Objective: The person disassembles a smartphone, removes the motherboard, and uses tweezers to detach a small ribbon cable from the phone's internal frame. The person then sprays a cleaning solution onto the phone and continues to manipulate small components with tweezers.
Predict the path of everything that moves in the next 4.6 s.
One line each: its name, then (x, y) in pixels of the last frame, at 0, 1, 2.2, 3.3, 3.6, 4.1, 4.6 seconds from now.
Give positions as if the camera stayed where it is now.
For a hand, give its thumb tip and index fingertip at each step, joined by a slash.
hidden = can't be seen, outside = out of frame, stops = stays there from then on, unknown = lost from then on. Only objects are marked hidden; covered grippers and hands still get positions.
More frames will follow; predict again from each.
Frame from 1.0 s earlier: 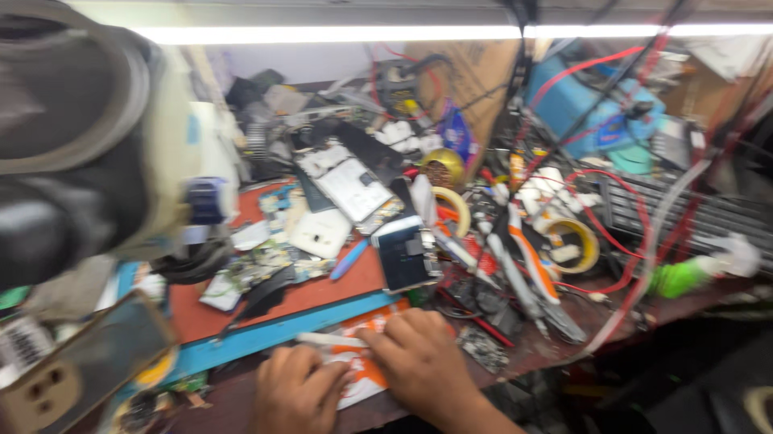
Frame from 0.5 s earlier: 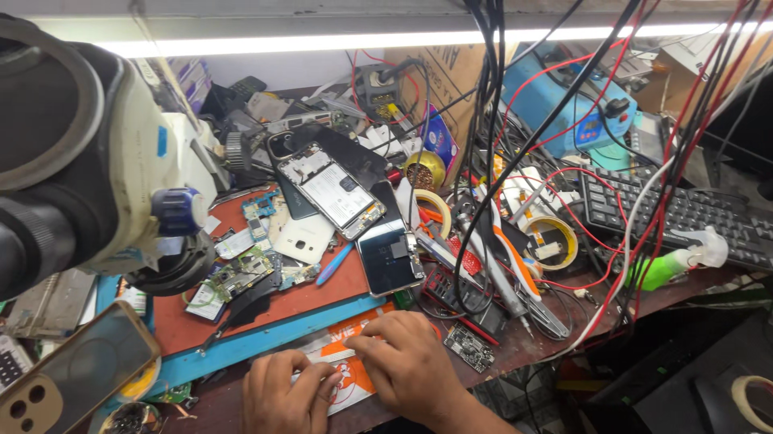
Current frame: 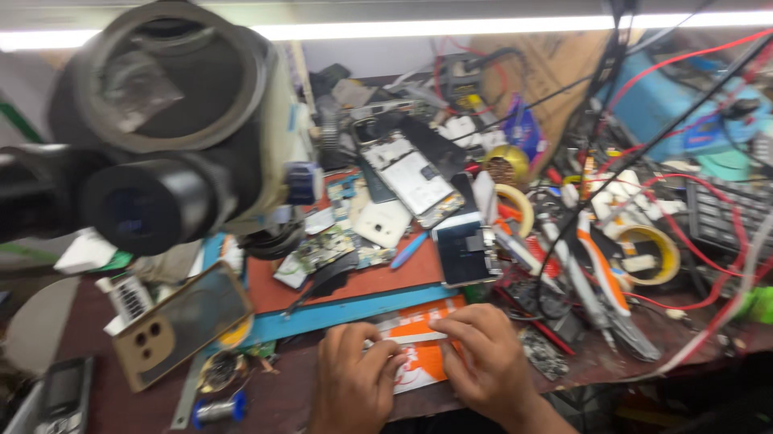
small thin ribbon cable: (413, 340) (424, 348) (435, 347) (435, 353) (433, 356) (430, 362) (427, 362)
left hand: (403, 359)/(395, 352) (411, 363)/(405, 348) (424, 375)/(411, 343) (412, 374)/(413, 356) (422, 382)/(415, 357) (419, 371)/(411, 359) (420, 371)/(410, 360)
right hand: (444, 344)/(436, 325) (437, 356)/(443, 346) (451, 358)/(448, 346) (451, 357)/(447, 349) (447, 356)/(448, 350) (437, 363)/(446, 353) (435, 364)/(443, 355)

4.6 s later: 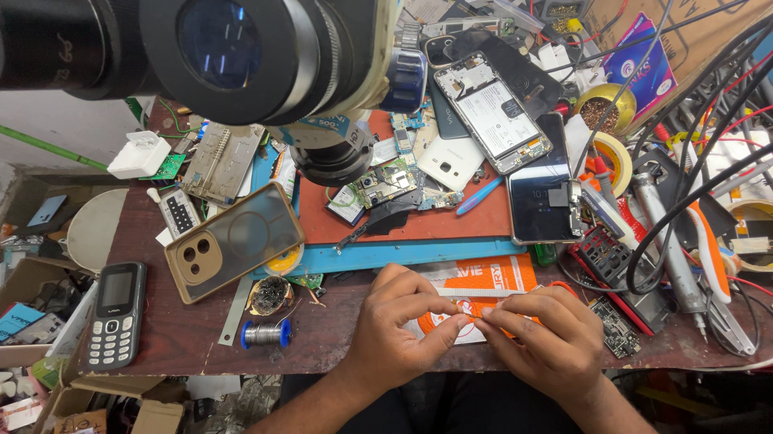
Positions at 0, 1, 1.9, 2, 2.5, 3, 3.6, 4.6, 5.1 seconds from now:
small thin ribbon cable: (472, 317) (453, 228) (446, 256) (448, 260) (457, 302) (467, 314) (473, 321) stops
left hand: (463, 325)/(454, 313) (463, 318)/(450, 313) (451, 296)/(442, 298) (450, 298)/(441, 300) (461, 307)/(445, 296) (460, 317)/(449, 312) (467, 334)/(457, 302) (469, 334)/(458, 312) (468, 334)/(461, 308)
right hand: (478, 320)/(491, 313) (466, 238)/(473, 232) (457, 262)/(465, 251) (458, 264)/(466, 257) (464, 308)/(473, 295) (473, 332)/(476, 315) (485, 329)/(488, 315) (489, 333)/(497, 313) (486, 334)/(495, 311)

